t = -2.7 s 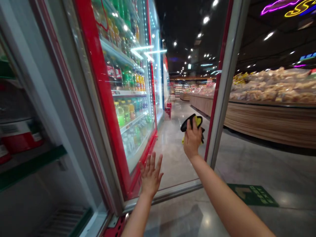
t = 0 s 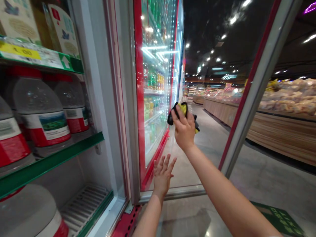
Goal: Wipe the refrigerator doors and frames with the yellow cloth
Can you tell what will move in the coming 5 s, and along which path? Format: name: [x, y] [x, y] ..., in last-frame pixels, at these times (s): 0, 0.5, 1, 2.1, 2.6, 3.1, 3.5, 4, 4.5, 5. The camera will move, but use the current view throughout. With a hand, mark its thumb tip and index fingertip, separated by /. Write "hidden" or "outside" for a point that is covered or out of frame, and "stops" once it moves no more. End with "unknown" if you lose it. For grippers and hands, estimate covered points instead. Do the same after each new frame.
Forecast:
yellow and black cloth: [182, 117] [200, 115] [222, 114] [217, 96] [196, 107] [175, 105] [160, 93] [186, 75] [234, 79] [253, 84]
glass refrigerator door with grey frame: [190, 89] [189, 86] [189, 77] [196, 59] [188, 69] [192, 72] [195, 71] [207, 64] [210, 59] [208, 51]
left hand: [172, 175]/[175, 159] [175, 171]/[175, 157] [184, 137]/[185, 117] [181, 122]/[183, 100] [172, 125]/[174, 103] [154, 130]/[157, 113] [147, 133]/[151, 117] [161, 132]/[155, 103] [190, 128]/[190, 90] [217, 113]/[235, 72]
right hand: [177, 126]/[171, 115] [196, 124]/[191, 111] [215, 121]/[213, 108] [215, 104]/[211, 93] [196, 114]/[188, 103] [170, 112]/[161, 100] [154, 102]/[143, 91] [173, 84]/[164, 65] [220, 87]/[215, 66] [249, 89]/[245, 74]

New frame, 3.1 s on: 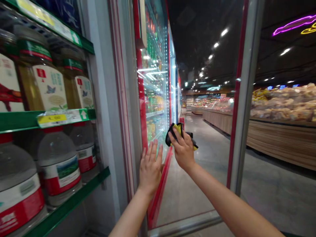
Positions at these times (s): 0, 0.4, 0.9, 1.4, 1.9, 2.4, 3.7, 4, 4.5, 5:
yellow and black cloth: [179, 135] [165, 126] [187, 113] [227, 115] [246, 114] [252, 91] [226, 75] [236, 56] [194, 69] [177, 73]
glass refrigerator door with grey frame: [190, 105] [193, 105] [202, 102] [204, 99] [201, 92] [198, 75] [187, 61] [188, 66] [188, 65] [195, 63]
left hand: [161, 160]/[163, 144] [154, 164]/[158, 150] [169, 162]/[161, 139] [196, 158]/[191, 128] [219, 140]/[227, 110] [217, 134]/[225, 105] [186, 130]/[196, 102] [181, 131]/[192, 106] [174, 137]/[185, 112] [164, 134]/[165, 102]
right hand: [175, 141]/[166, 132] [159, 135]/[150, 127] [175, 120]/[167, 107] [217, 121]/[209, 105] [243, 118]/[237, 106] [249, 100]/[244, 88] [228, 86]/[218, 72] [230, 72]/[223, 56] [198, 84]/[184, 71] [180, 85]/[166, 76]

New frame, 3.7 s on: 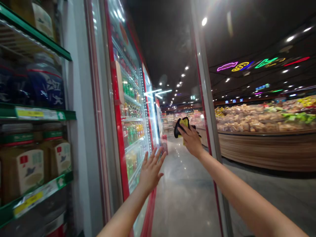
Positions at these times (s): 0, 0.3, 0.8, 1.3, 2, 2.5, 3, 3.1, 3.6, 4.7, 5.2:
yellow and black cloth: [185, 128] [187, 118] [163, 128] [151, 134] [129, 134] [130, 120] [140, 102] [157, 107] [180, 112] [203, 105] [196, 94]
glass refrigerator door with grey frame: [158, 120] [160, 122] [159, 122] [163, 125] [165, 124] [163, 122] [158, 122] [158, 123] [156, 122] [164, 115] [162, 117]
left hand: [164, 173]/[167, 152] [160, 174]/[165, 154] [155, 182]/[160, 161] [146, 182]/[144, 156] [145, 181]/[143, 158] [144, 181]/[142, 158] [144, 179]/[141, 157] [144, 178]/[141, 156] [149, 163]/[145, 146] [173, 127]/[172, 108] [172, 128]/[170, 111]
right hand: [187, 135]/[180, 126] [186, 127]/[180, 117] [167, 138]/[156, 129] [155, 142]/[144, 136] [130, 141]/[120, 138] [131, 130]/[122, 124] [141, 112]/[133, 102] [152, 117]/[147, 105] [174, 119]/[170, 106] [200, 109]/[196, 99] [194, 97]/[190, 90]

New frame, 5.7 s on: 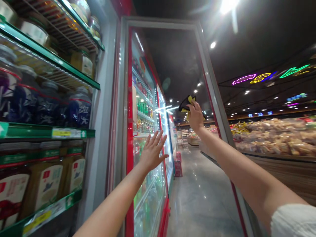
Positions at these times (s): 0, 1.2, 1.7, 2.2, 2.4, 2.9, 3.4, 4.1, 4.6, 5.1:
yellow and black cloth: [190, 107] [133, 116] [143, 110] [173, 114] [182, 107] [187, 103] [200, 93] [201, 92] [198, 87] [195, 82]
glass refrigerator door with grey frame: [170, 137] [173, 136] [173, 135] [171, 137] [166, 124] [161, 102] [159, 95] [166, 92] [167, 89] [166, 86]
left hand: [167, 154]/[167, 135] [166, 158]/[165, 140] [166, 158]/[164, 139] [167, 152]/[167, 136] [172, 144]/[171, 128] [174, 124]/[180, 111] [171, 118]/[181, 108] [174, 112]/[182, 107] [172, 107]/[179, 99] [166, 103]/[170, 91]
right hand: [189, 112]/[184, 106] [135, 119]/[127, 119] [146, 115]/[138, 112] [176, 122]/[168, 114] [179, 111]/[175, 103] [189, 109]/[183, 102] [198, 98]/[197, 94] [200, 93]/[197, 90] [199, 91]/[191, 87] [194, 87]/[190, 82]

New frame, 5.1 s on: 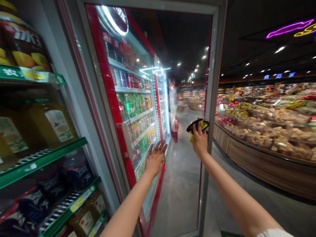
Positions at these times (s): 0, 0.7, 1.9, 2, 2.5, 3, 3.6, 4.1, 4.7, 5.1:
yellow and black cloth: [197, 128] [170, 137] [146, 124] [137, 131] [133, 132] [151, 134] [135, 129] [129, 127] [126, 140] [140, 125]
glass refrigerator door with grey frame: [164, 128] [162, 128] [156, 131] [155, 132] [155, 134] [158, 133] [154, 134] [160, 132] [167, 128] [164, 126]
left hand: [163, 160]/[167, 145] [150, 153]/[151, 134] [118, 159]/[120, 142] [116, 159]/[120, 143] [117, 158]/[119, 143] [129, 160]/[123, 142] [135, 149]/[121, 134] [128, 138]/[133, 126] [136, 147]/[129, 134] [148, 136]/[145, 123]
right hand: [194, 137]/[192, 126] [171, 143]/[164, 135] [144, 134]/[138, 124] [138, 140]/[129, 131] [133, 140]/[122, 131] [151, 140]/[142, 130] [127, 136]/[131, 125] [161, 136]/[159, 126] [169, 145]/[165, 130] [171, 142]/[165, 129]

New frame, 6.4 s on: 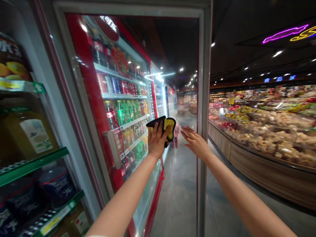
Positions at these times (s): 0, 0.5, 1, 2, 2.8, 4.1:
yellow and black cloth: [163, 128] [181, 120] [188, 109] [164, 94] [156, 119] [101, 114]
glass refrigerator door with grey frame: [151, 133] [151, 132] [150, 130] [148, 134] [155, 138] [152, 132]
left hand: [166, 141]/[169, 128] [181, 133]/[187, 121] [188, 123]/[195, 110] [171, 107]/[173, 93] [159, 128]/[160, 114] [112, 120]/[101, 106]
right hand: [186, 142]/[180, 133] [200, 135]/[192, 128] [201, 138]/[195, 139] [195, 120]/[187, 111] [186, 120]/[183, 105] [157, 120]/[155, 111]

